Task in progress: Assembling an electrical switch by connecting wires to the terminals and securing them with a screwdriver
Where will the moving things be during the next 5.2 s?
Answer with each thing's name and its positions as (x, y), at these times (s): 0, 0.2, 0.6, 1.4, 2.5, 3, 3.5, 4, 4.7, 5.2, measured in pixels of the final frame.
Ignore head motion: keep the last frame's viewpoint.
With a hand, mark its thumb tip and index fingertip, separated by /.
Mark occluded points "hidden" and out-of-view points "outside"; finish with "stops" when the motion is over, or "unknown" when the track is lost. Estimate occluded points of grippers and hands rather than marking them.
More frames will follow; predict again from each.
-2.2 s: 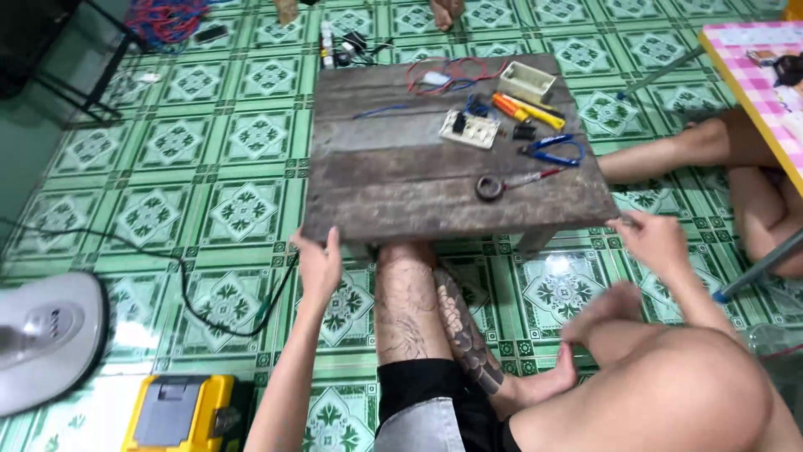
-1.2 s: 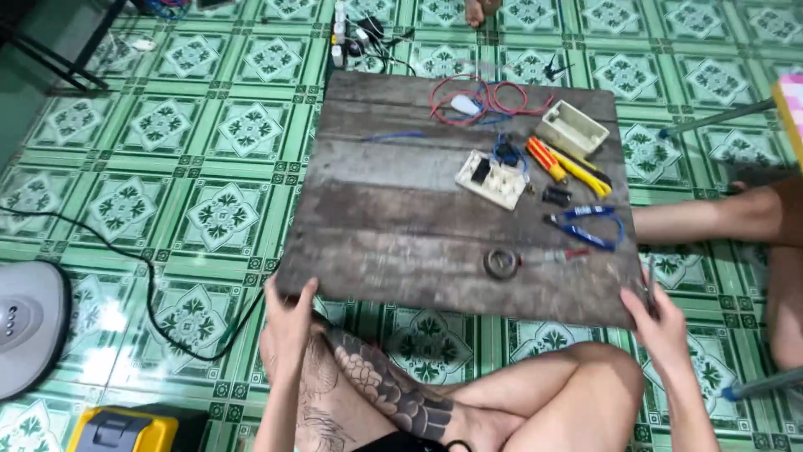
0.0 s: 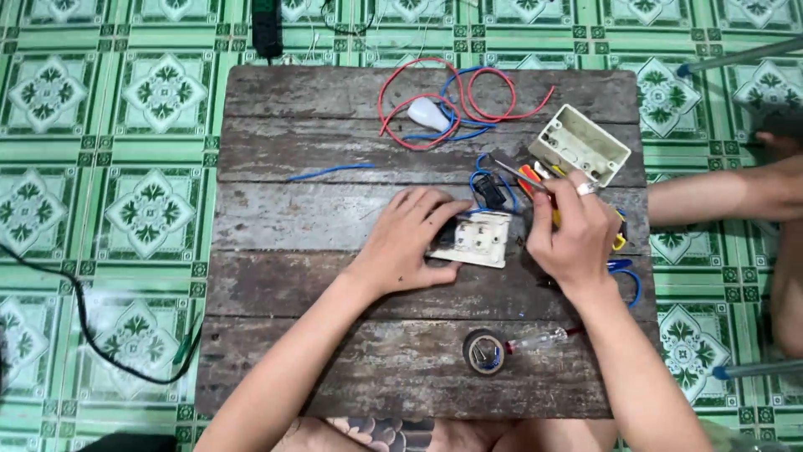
metal screwdriver shaft: (527, 180) (522, 230) (506, 241) (521, 260) (471, 279) (473, 277) (475, 284) (488, 296) (502, 328) (482, 320)
white switch plate: (469, 239) (462, 250) (465, 250) (464, 251) (456, 259) (454, 256) (456, 258) (461, 261) (456, 253) (462, 247)
short bent blue wire: hidden hidden hidden hidden (451, 228) (459, 235) (463, 234) (461, 249) (478, 262) (464, 261)
left hand: (456, 272)/(468, 208) (452, 286)/(462, 217) (455, 281)/(463, 218) (453, 188)/(460, 176) (439, 227)/(444, 220) (443, 227)/(452, 231) (442, 229)/(452, 232) (446, 234)/(459, 238) (422, 220)/(437, 219) (445, 277)/(461, 222)
right hand: (536, 195)/(540, 195) (521, 223)/(523, 216) (517, 220)/(512, 222) (515, 217)/(523, 225) (457, 248)/(453, 220) (482, 232)/(477, 225) (476, 236)/(477, 235) (475, 253)/(481, 237) (478, 270)/(483, 275) (463, 267)/(463, 270)

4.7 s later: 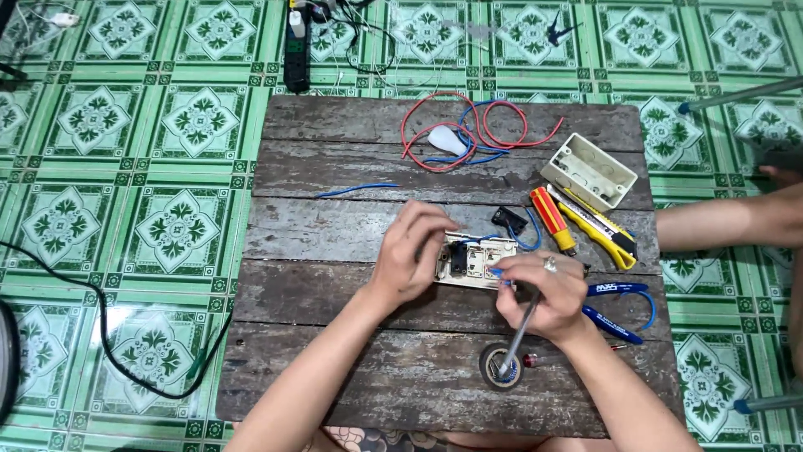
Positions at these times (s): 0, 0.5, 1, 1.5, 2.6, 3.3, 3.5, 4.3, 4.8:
metal screwdriver shaft: (519, 334) (501, 325) (491, 319) (476, 310) (495, 301) (505, 297) (509, 291) (510, 287) (511, 281)
short bent blue wire: (496, 271) (482, 268) (470, 272) (484, 264) (473, 251) (479, 253) stops
left hand: (443, 230)/(457, 229) (463, 287)/(478, 234) (464, 286)/(474, 236) (455, 274)/(454, 253) (465, 249)/(459, 255) (466, 249)/(477, 242) (467, 248)/(480, 243) (474, 261)/(475, 238) (471, 253)/(475, 242)
right hand: (495, 279)/(501, 283) (482, 274)/(482, 277) (474, 278)/(475, 278) (483, 266)/(470, 266) (481, 253)/(477, 252) (481, 255)/(479, 248) (477, 255)/(478, 245) (482, 262)/(486, 251) (486, 252)/(490, 253)

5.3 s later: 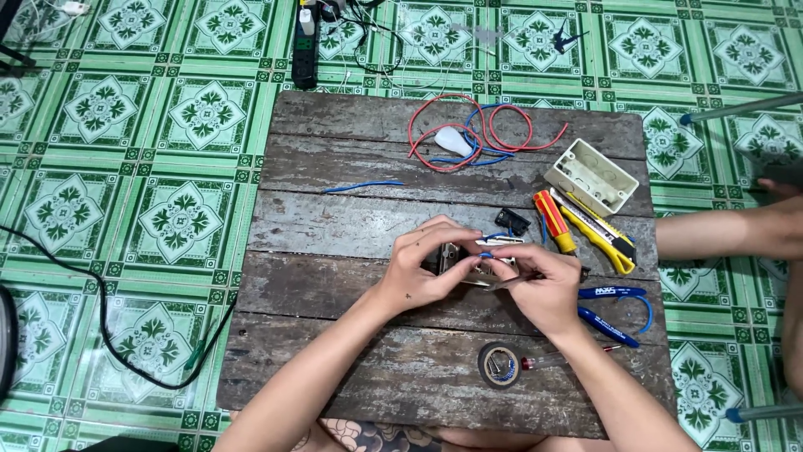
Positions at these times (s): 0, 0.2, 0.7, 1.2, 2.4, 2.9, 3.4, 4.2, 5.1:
metal screwdriver shaft: (514, 280) (514, 280) (514, 280) (513, 275) (510, 295) (490, 292) (501, 244) (537, 252) (531, 243)
white switch plate: (482, 261) (481, 261) (482, 262) (479, 261) (477, 258) (479, 263) (480, 219) stops
short bent blue wire: (486, 255) (485, 255) (486, 254) (486, 252) (486, 262) (439, 232) (442, 244) hidden (478, 270)
left hand: (480, 253)/(483, 236) (480, 252)/(484, 233) (482, 254)/(486, 231) (478, 249)/(478, 225) (478, 248)/(466, 206) (437, 208)/(415, 179) (464, 246)/(464, 243) (477, 278)/(481, 275) (473, 273)/(472, 272)
right hand: (485, 254)/(488, 251) (486, 253)/(489, 251) (490, 255)/(493, 251) (485, 252)/(490, 248) (482, 263)/(483, 249) (482, 294)/(498, 288) (511, 250)/(521, 249) (535, 245)/(525, 222) (499, 251)/(497, 249)

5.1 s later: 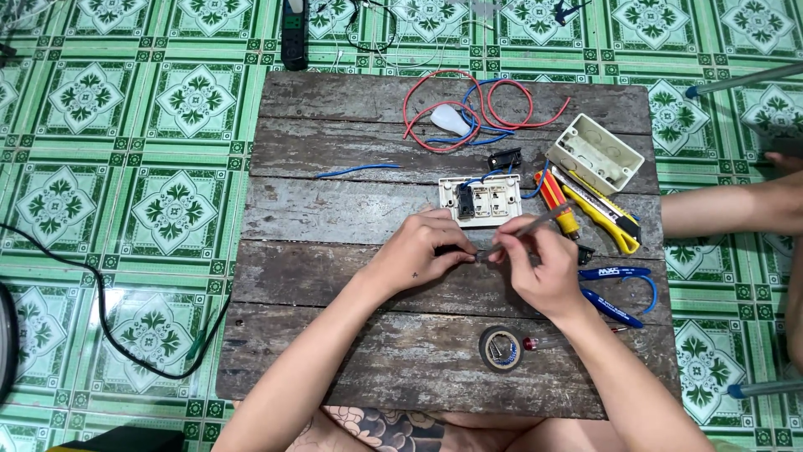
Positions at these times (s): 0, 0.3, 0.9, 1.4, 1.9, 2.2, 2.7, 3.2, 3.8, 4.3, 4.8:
metal screwdriver shaft: (533, 226) (529, 233) (526, 243) (526, 243) (511, 242) (513, 245) (535, 240) (541, 234) (522, 254) (527, 242) (535, 224)
right hand: (500, 235)/(497, 233) (496, 242)/(492, 240) (496, 245)/(495, 246) (494, 245)/(489, 249) (493, 249)/(488, 249) (492, 251)/(488, 250) (511, 240)/(507, 243) (515, 236)/(516, 233) (496, 254)/(489, 247) (504, 243)/(498, 244) (504, 233)/(498, 232)

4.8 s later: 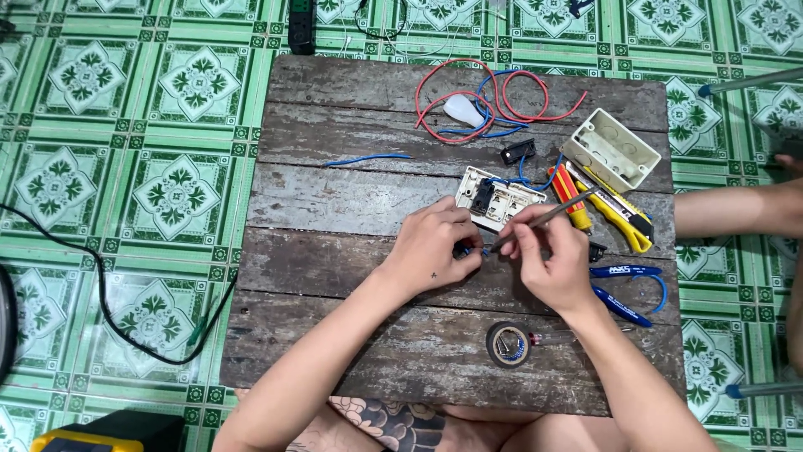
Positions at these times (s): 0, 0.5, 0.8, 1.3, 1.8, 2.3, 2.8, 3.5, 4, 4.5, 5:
metal screwdriver shaft: (547, 217) (525, 222) (532, 214) (523, 230) (541, 231) (519, 238) (516, 243) (521, 237) (523, 236) (516, 237) (505, 237)
right hand: (515, 226)/(509, 225) (511, 227)/(503, 226) (511, 226)/(502, 226) (512, 230)/(505, 229) (511, 231)/(502, 230) (500, 240)/(490, 240) (498, 246)/(487, 245) (495, 241)/(493, 239) (495, 239)/(496, 238) (491, 241)/(491, 240) (488, 245)/(481, 241)

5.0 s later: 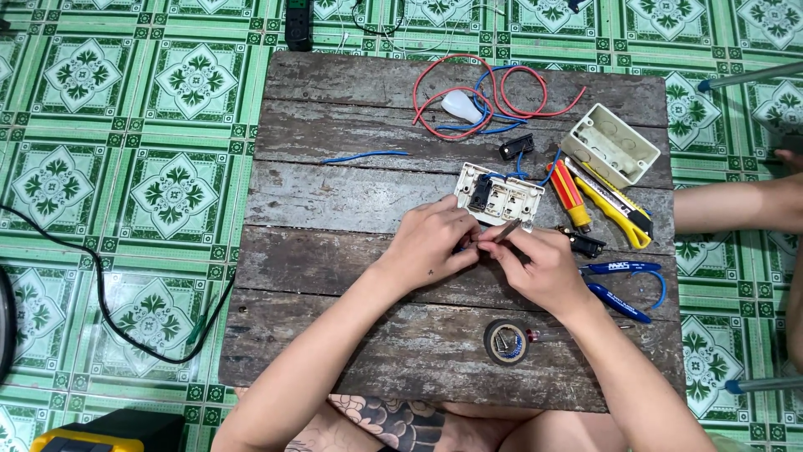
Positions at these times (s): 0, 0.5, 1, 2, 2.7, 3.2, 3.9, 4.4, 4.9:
metal screwdriver shaft: (504, 234) (509, 237) (520, 232) (522, 238) (601, 239) (568, 224) (556, 227) (564, 220) (556, 220)
short bent blue wire: (473, 242) (475, 244) (470, 243) (471, 241) (480, 243) (487, 244) (475, 260) (477, 253) (470, 247)
left hand: (479, 248)/(467, 244) (477, 246)/(467, 240) (470, 248)/(458, 242) (468, 248)/(461, 243) (479, 252)/(481, 254) (479, 248)/(486, 237) (468, 257)/(471, 258) (462, 272)/(475, 250) (476, 257)/(479, 251)
right hand: (487, 241)/(480, 238) (487, 244)/(478, 244) (491, 238)/(483, 231) (487, 241)/(474, 236) (548, 220)/(540, 211) (524, 226)/(527, 205) (516, 231)/(511, 219) (525, 226)/(521, 212) (519, 226)/(516, 213)

